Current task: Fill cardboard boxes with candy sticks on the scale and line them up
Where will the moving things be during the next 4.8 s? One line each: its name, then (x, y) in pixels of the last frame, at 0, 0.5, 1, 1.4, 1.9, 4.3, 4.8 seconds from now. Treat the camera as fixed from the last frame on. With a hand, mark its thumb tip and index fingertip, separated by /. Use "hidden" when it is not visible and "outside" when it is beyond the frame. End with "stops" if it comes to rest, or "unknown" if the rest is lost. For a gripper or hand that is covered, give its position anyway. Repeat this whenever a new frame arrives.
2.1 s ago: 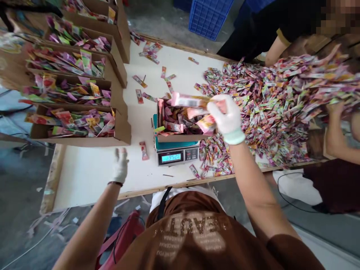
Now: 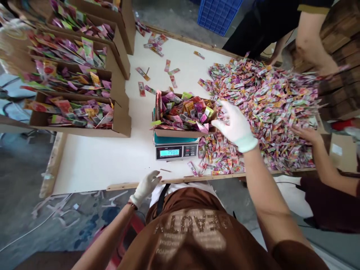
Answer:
cardboard box of candy sticks: (184, 115) (184, 115) (184, 115) (184, 115) (184, 115) (74, 81) (85, 96)
green-tipped candy stick: (157, 124) (157, 124) (157, 124) (155, 124) (217, 122) hidden hidden
left hand: (162, 177)/(162, 174) (159, 179)/(160, 175) (135, 136)/(138, 132) (158, 128)/(152, 124) (208, 125)/(206, 123) (77, 101)/(87, 91) (119, 197)/(115, 184)
right hand: (212, 122)/(219, 103) (206, 114)/(206, 112) unknown

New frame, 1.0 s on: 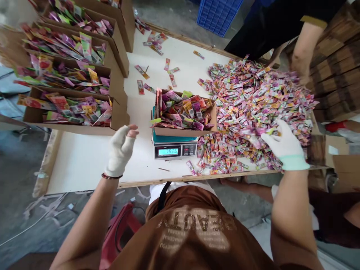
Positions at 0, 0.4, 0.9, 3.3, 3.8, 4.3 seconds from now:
cardboard box of candy sticks: (184, 114) (184, 114) (184, 114) (72, 76) (83, 92) (83, 92)
green-tipped candy stick: (156, 121) (155, 121) (220, 120) hidden hidden hidden
left hand: (135, 133)/(137, 129) (158, 126)/(152, 121) (211, 123)/(208, 120) (75, 96)/(86, 86) (117, 195)/(113, 182) (142, 181)/(121, 178)

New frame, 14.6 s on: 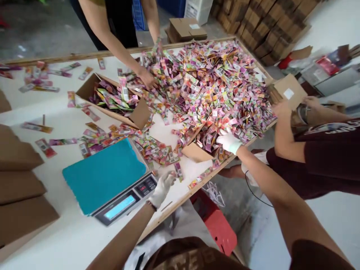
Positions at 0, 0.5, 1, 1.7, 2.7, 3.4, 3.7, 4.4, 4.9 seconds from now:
cardboard box of candy sticks: (22, 225) (22, 225) (22, 225) (22, 225) (22, 225) (22, 225) (22, 225) (22, 225) outside
cardboard box of candy sticks: (205, 144) (198, 144) (55, 201) stops
yellow candy stick: hidden hidden hidden hidden hidden hidden (136, 139) (80, 203) (80, 203)
left hand: (175, 174)/(176, 174) (163, 150)/(172, 151) (20, 247)/(44, 226) outside unknown
right hand: (222, 144)/(219, 145) (210, 164)/(207, 165) (31, 259)/(33, 246) (118, 179)/(119, 150) unknown

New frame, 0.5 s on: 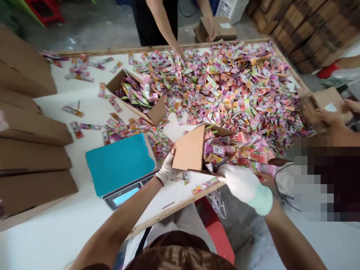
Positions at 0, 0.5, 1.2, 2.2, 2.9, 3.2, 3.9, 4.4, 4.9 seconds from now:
cardboard box of candy sticks: (31, 197) (31, 197) (31, 197) (31, 197) (31, 197) (31, 197) (31, 197) outside outside
cardboard box of candy sticks: (211, 152) (76, 182) (74, 184) stops
yellow candy stick: hidden hidden hidden hidden hidden (151, 141) (95, 192) stops
left hand: (173, 151)/(183, 153) (46, 213)/(65, 199) outside/(13, 232) unknown
right hand: (220, 177)/(216, 177) (51, 230)/(54, 218) (129, 179)/(134, 151) unknown

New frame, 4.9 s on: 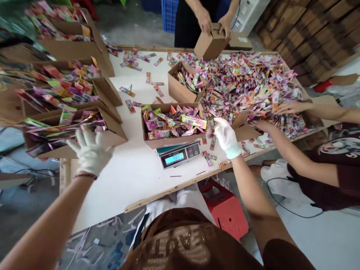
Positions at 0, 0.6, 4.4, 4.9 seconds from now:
yellow candy stick: (193, 121) (218, 112) hidden hidden
handful of candy sticks: hidden hidden (208, 119) (194, 120)
left hand: (123, 149)/(111, 137) (132, 167)/(128, 160) unknown
right hand: (214, 127)/(212, 124) (227, 120)/(230, 126) (200, 131)/(200, 127) unknown

